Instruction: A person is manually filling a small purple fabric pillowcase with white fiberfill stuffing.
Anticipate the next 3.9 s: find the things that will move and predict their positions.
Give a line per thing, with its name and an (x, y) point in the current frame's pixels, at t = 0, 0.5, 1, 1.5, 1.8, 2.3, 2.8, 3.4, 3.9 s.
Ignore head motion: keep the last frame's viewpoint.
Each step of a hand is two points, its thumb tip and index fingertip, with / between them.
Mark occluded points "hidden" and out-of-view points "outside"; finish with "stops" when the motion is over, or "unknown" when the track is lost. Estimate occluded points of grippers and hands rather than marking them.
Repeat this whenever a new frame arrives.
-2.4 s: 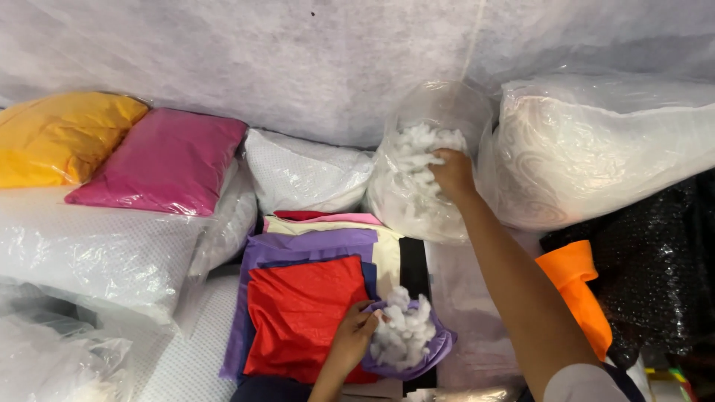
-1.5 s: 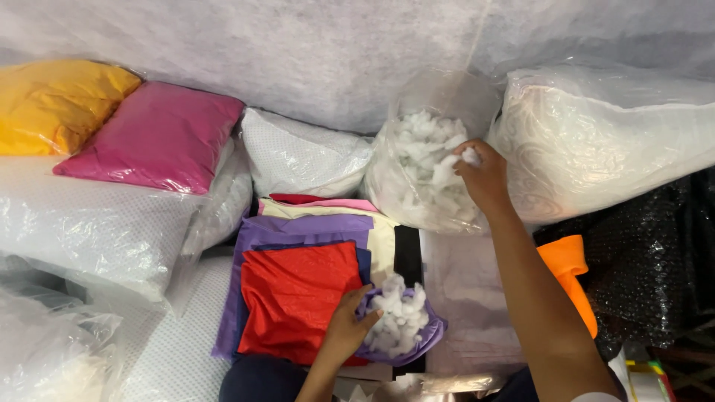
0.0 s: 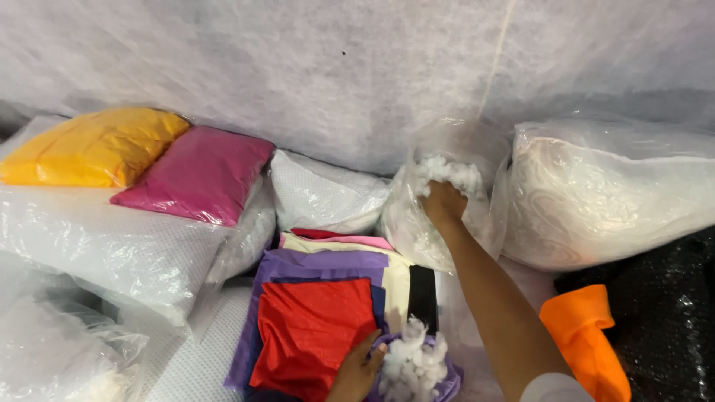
small purple pillowcase: (416, 369) (407, 376) (390, 366) (403, 367) (395, 364) (393, 369) stops
handful of white fiberfill: (436, 184) (483, 198) (398, 358) (380, 359) (388, 360) (377, 370) (381, 363) (378, 368) hidden
left hand: (384, 349)/(380, 335) (372, 348)/(373, 337) (359, 338)/(366, 325) (383, 380)/(369, 329) (375, 362)/(372, 349) (368, 367)/(364, 331) (379, 371)/(371, 343) (363, 361)/(363, 353) (373, 360)/(359, 338)
right hand: (421, 198)/(430, 188) (484, 221)/(494, 200) (405, 357)/(405, 354) (395, 379)/(387, 357) (398, 375)/(401, 334) (388, 373)/(377, 357) (393, 366)/(380, 345) (384, 394)/(375, 371) (395, 384)/(388, 367)

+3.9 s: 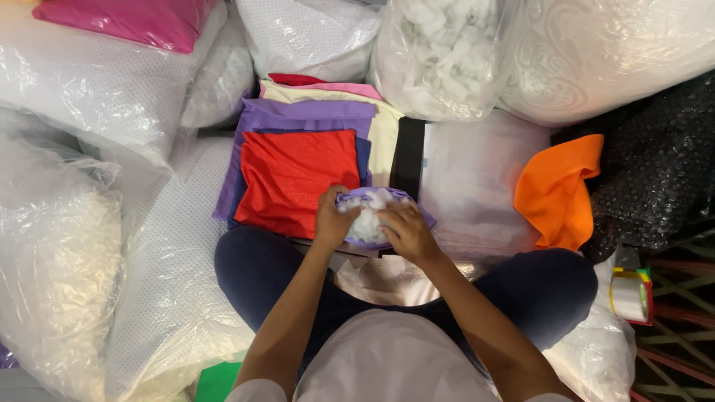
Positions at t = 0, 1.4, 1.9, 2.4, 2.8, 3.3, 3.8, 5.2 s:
small purple pillowcase: (378, 218) (382, 217) (385, 198) (390, 206) (384, 204) (384, 204) (385, 206) (393, 201)
left hand: (362, 210)/(348, 191) (368, 215)/(349, 201) (356, 194)/(341, 171) (348, 177)/(350, 187) (380, 201)/(354, 181) (353, 175)/(355, 182) (348, 188)/(350, 182) (353, 184)/(342, 170)
right hand: (380, 226)/(375, 212) (424, 199)/(428, 199) (416, 203)/(421, 194) (416, 200)/(424, 203) (391, 201)/(424, 178) (377, 212)/(380, 193) (371, 208)/(373, 197) (447, 78)/(441, 55)

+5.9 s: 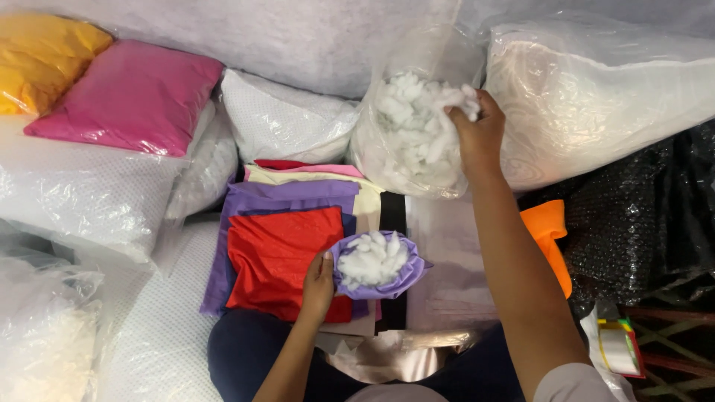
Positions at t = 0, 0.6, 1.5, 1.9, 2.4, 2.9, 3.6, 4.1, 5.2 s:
small purple pillowcase: (377, 266) (371, 273) (372, 276) stops
handful of white fiberfill: (461, 104) (387, 242) (373, 269) hidden hidden hidden hidden hidden hidden
left hand: (331, 253)/(336, 249) (332, 259)/(336, 254) (363, 280)/(352, 254) (365, 281)/(353, 251) (358, 278)/(359, 262) (359, 278)/(359, 261) (358, 290)/(357, 266) (354, 283)/(352, 269) (359, 284)/(356, 251)
right hand: (447, 110)/(459, 94) (383, 240)/(394, 232) (395, 273)/(390, 271) (377, 282)/(374, 271) (395, 279)/(396, 269) (381, 290)/(371, 263) (379, 292)/(364, 271) (375, 282)/(366, 273) (394, 285)/(400, 277)

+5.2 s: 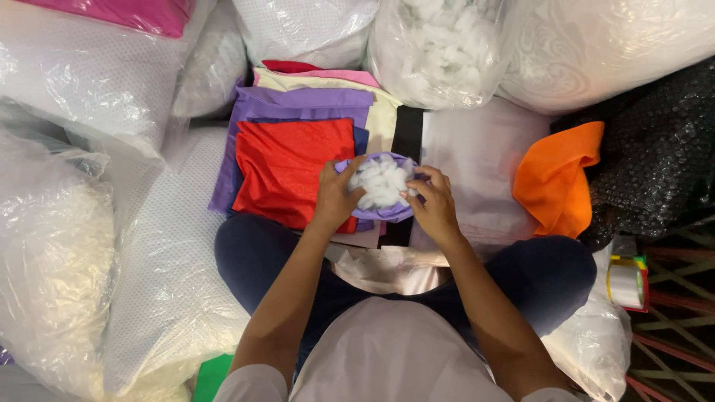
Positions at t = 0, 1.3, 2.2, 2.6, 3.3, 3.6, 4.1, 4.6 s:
small purple pillowcase: (380, 186) (385, 189) (396, 189) (396, 192) (396, 200) (394, 199) (396, 189) (392, 182)
left hand: (365, 193)/(363, 158) (363, 199)/(371, 174) (378, 194)/(364, 163) (376, 191)/(360, 163) (360, 173)/(363, 171) (371, 184)/(365, 172) (363, 171)/(360, 166) (360, 171)/(355, 155)
right hand: (400, 194)/(407, 187) (423, 194)/(427, 193) (428, 191)/(441, 190) (439, 187)/(451, 171) (435, 187)/(438, 174) (417, 190)/(430, 181) (379, 203)/(371, 181) (405, 186)/(408, 164)

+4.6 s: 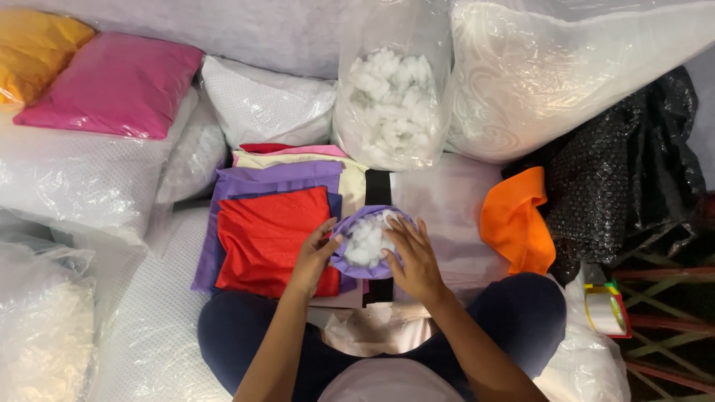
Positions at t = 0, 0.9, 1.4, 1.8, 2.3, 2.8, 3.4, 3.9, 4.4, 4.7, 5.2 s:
handful of white fiberfill: hidden hidden hidden (408, 124) (419, 91) (447, 98) (384, 230) (379, 229) (368, 227) (371, 233) (376, 235)
left hand: (340, 238)/(334, 222) (329, 234)/(319, 220) (327, 234)/(321, 223) (326, 236)/(322, 225) (325, 226)/(324, 212) (353, 221)/(325, 182) (363, 235)/(368, 221) (347, 240)/(347, 204) (366, 235)/(345, 214) (360, 246)/(348, 220) (358, 242)/(363, 232)
right hand: (382, 248)/(382, 229) (395, 143)/(393, 137) (390, 133)/(402, 117) (410, 128)/(406, 120) (411, 94)/(418, 88) (443, 108)/(453, 86) (403, 229)/(401, 214) (402, 239)/(398, 214) (390, 244)/(373, 234) (394, 231)/(394, 230) (402, 236)/(394, 231)

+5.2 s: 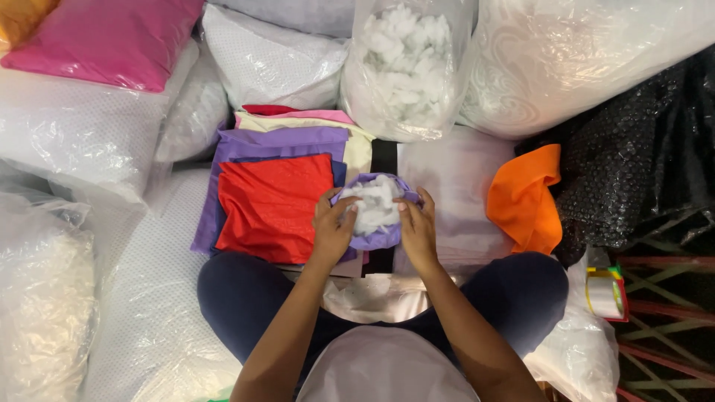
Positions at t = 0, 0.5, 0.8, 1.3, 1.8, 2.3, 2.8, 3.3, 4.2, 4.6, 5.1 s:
left hand: (356, 210)/(361, 200) (375, 222)/(364, 202) (375, 227)/(368, 200) (355, 228)/(338, 202) (334, 212)/(336, 210) (347, 226)/(341, 205) (351, 201)/(344, 200) (348, 212)/(332, 198) (376, 220)/(391, 216) (389, 222)/(390, 212) (346, 211)/(333, 206)
right hand: (401, 205)/(394, 200) (409, 212)/(411, 205) (382, 232)/(385, 209) (412, 219)/(405, 198) (405, 230)/(391, 216) (414, 228)/(401, 213) (382, 223)/(385, 210) (402, 207)/(407, 196) (423, 209)/(422, 209) (418, 216)/(425, 211) (405, 222)/(414, 218)

